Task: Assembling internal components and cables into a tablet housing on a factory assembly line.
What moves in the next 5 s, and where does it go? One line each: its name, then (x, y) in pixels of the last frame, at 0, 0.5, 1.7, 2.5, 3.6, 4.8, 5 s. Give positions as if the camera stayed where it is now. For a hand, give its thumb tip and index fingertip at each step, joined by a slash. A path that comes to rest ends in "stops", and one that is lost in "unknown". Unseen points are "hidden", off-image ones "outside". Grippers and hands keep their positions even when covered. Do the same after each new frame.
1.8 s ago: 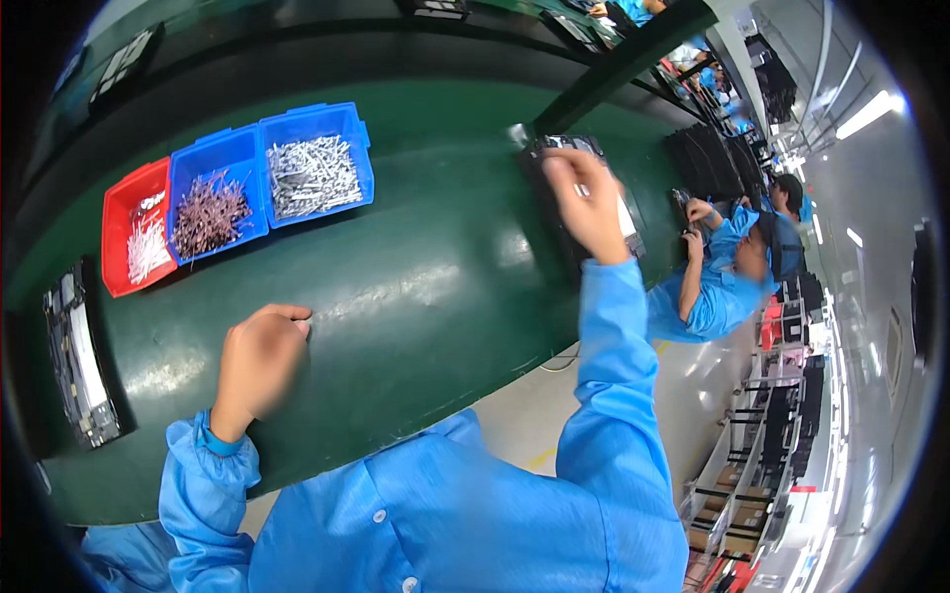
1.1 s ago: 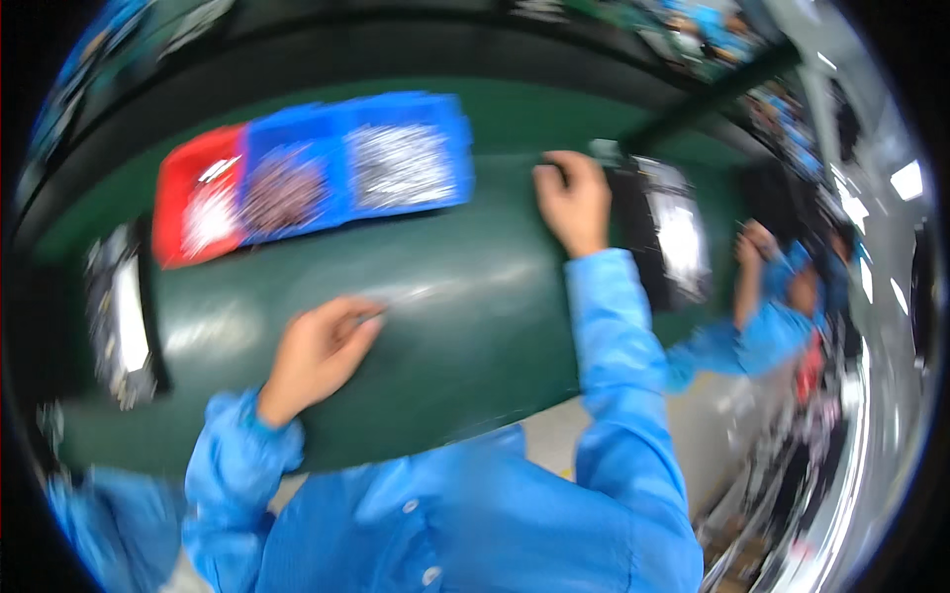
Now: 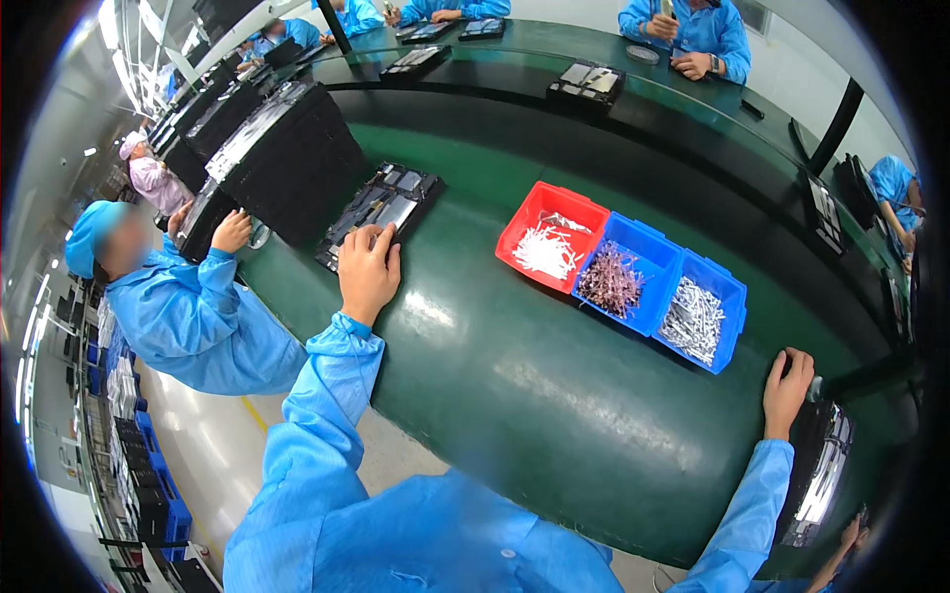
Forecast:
thin dark flex cable: hidden hidden hidden (582, 307) (621, 384) (615, 399) (617, 397)
left hand: (396, 248)/(394, 227) (559, 384)/(556, 377) (564, 306)/(572, 294) (569, 303)/(567, 298) (600, 368)/(602, 368) (600, 402)/(613, 385) (607, 402)/(621, 381)
right hand: (786, 355)/(791, 352) (786, 334)/(787, 352) (783, 358)/(787, 355) (795, 358)/(796, 357) (630, 400)/(645, 386) (618, 407)/(628, 404) (621, 406)/(631, 403)

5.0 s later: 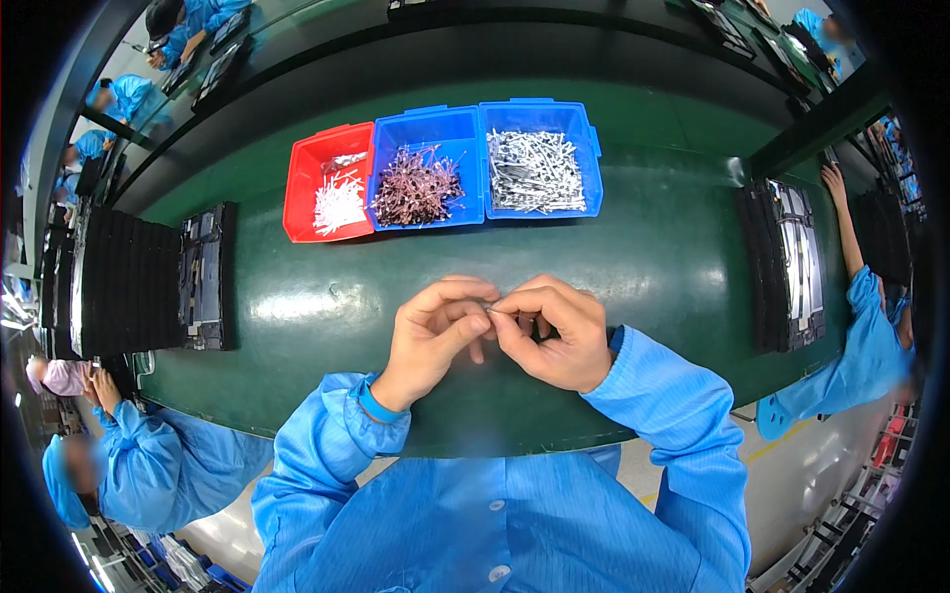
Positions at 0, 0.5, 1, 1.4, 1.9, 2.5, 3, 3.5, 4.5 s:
thin dark flex cable: (487, 308) (486, 310) (477, 285) (483, 272) (489, 283) (500, 283) (485, 292) (491, 289) (504, 282)
left hand: (481, 318)/(485, 287) (475, 313)/(479, 303) (446, 287)/(449, 280) (457, 271)/(455, 269) (463, 281)/(462, 279) (472, 283)/(473, 277) (469, 295)/(469, 294) (467, 283)/(465, 278) (480, 285)/(479, 281)
right hand: (496, 316)/(502, 310) (494, 315)/(500, 308) (508, 293)/(515, 289) (643, 166)/(641, 169) (661, 132)/(661, 134) unknown

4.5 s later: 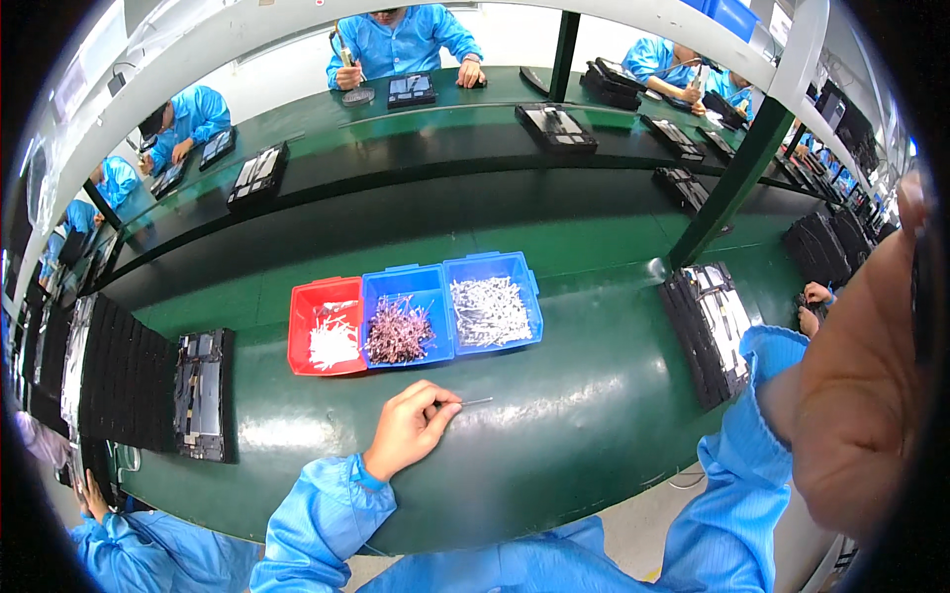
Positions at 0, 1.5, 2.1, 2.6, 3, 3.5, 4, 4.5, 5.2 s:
black tablet housing with exposed components: (687, 194) (687, 194) (662, 191) (645, 191) (598, 251) (590, 433) (576, 457) (517, 457) (515, 458)
thin dark flex cable: (473, 402) (460, 404) (462, 404) (465, 395) (472, 398) (496, 427) hidden hidden (462, 428)
left hand: (454, 406)/(453, 403) (448, 407)/(447, 405) (445, 412)/(446, 408) (449, 400)/(448, 398) (450, 404)/(449, 401) (481, 433)/(482, 426) (539, 476)/(539, 469) (473, 466)/(471, 458) (452, 431)/(453, 423)
right hand: (852, 392)/(899, 294) (627, 240)/(650, 230) (652, 217)/(669, 229) (637, 205)/(621, 215) (602, 268)/(577, 287) (587, 515)/(546, 536) (638, 463)/(641, 438) (557, 454)/(575, 415) (476, 436)/(473, 426)

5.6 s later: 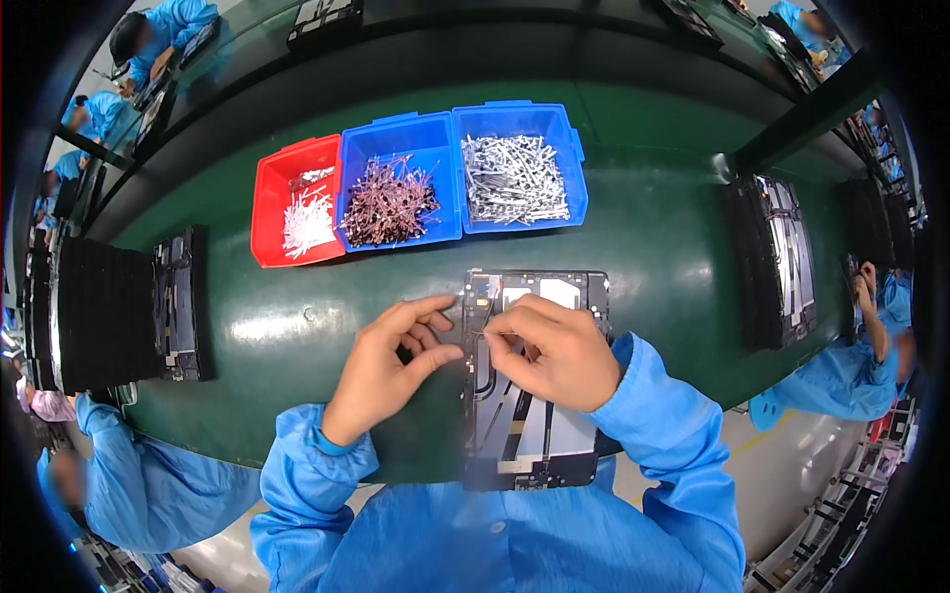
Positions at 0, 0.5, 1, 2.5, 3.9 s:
left hand: (451, 347)/(448, 305) (453, 341)/(449, 338) (456, 341)/(450, 338) (450, 341)/(444, 340) (478, 330)/(462, 326)
right hand: (496, 345)/(493, 334) (492, 348)/(490, 340) (488, 350)/(491, 343) (481, 352)/(493, 347) (544, 201)/(550, 197)

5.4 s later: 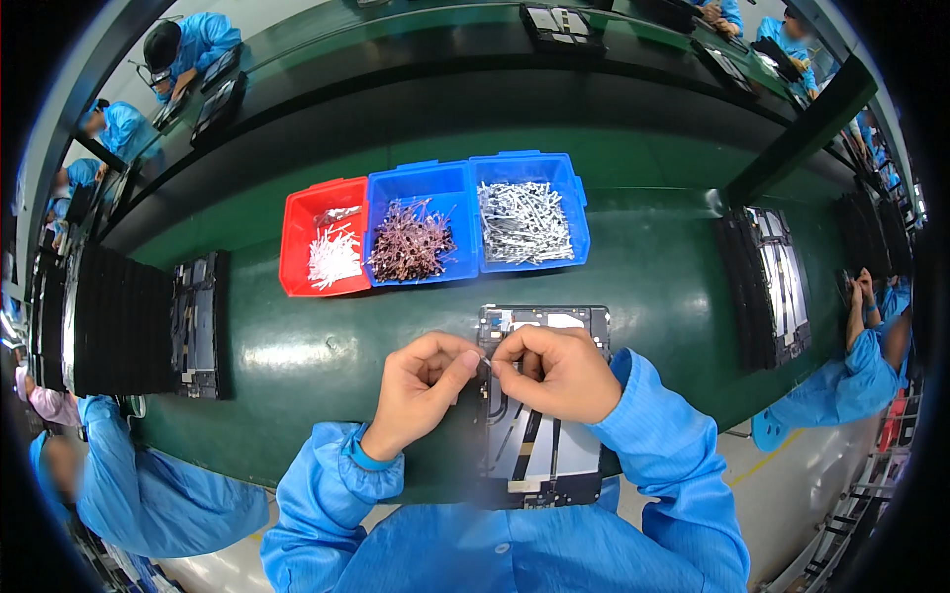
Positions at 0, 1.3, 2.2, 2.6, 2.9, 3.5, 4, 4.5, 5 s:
black tablet housing with exposed components: (543, 406) (544, 407) (421, 380) (419, 376) (417, 364) (420, 358) (436, 380) (441, 387) (457, 387)
small white button strip: (485, 360) (572, 383) (499, 489) (484, 484) (481, 475) (481, 478) (491, 481) (494, 486) (516, 478)
left hand: (472, 357)/(476, 354) (479, 439)/(458, 388) (461, 434)/(450, 427) (464, 426)/(450, 419) (458, 417)/(446, 411) (465, 430)/(437, 389) (457, 416)/(434, 384) (459, 422)/(436, 387) (471, 423)/(454, 410)
right hand: (500, 373)/(504, 363) (572, 388)/(581, 386) (513, 483)/(518, 474) (490, 484)/(496, 482) (486, 473)/(494, 473) (486, 478)/(498, 479) (493, 484)/(511, 480) (496, 484)/(505, 478) (511, 465)/(516, 444)

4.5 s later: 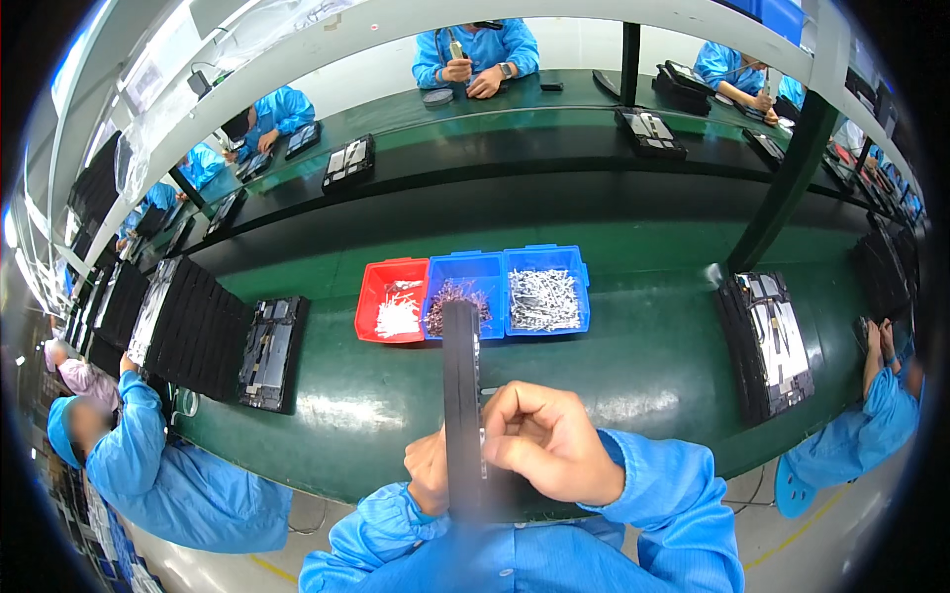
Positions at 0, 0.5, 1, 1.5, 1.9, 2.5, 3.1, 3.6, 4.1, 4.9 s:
black tablet housing with exposed components: (465, 408) (477, 410) (473, 405) (479, 404) (480, 406) (446, 408) (516, 459) (504, 460) (522, 467) (793, 336)
small white button strip: (484, 451) (500, 448) (497, 440) (504, 442) (505, 445) hidden hidden hidden hidden hidden
left hand: (477, 447)/(462, 411) (487, 447)/(474, 430) (481, 439)/(461, 398) (498, 452)/(486, 437) (491, 444)/(472, 411) (461, 457)/(454, 451) (503, 431)/(505, 403) (496, 415)/(516, 396) (495, 426)/(508, 400) (513, 418)/(523, 411)
right hand: (485, 450)/(492, 445) (498, 438)/(502, 423) (499, 460)/(497, 411) (506, 429)/(502, 399) (507, 450)/(501, 405) (588, 373)/(583, 329) (545, 493)/(535, 475) (521, 497)/(488, 496) (546, 492)/(531, 478) (823, 317)/(815, 304)

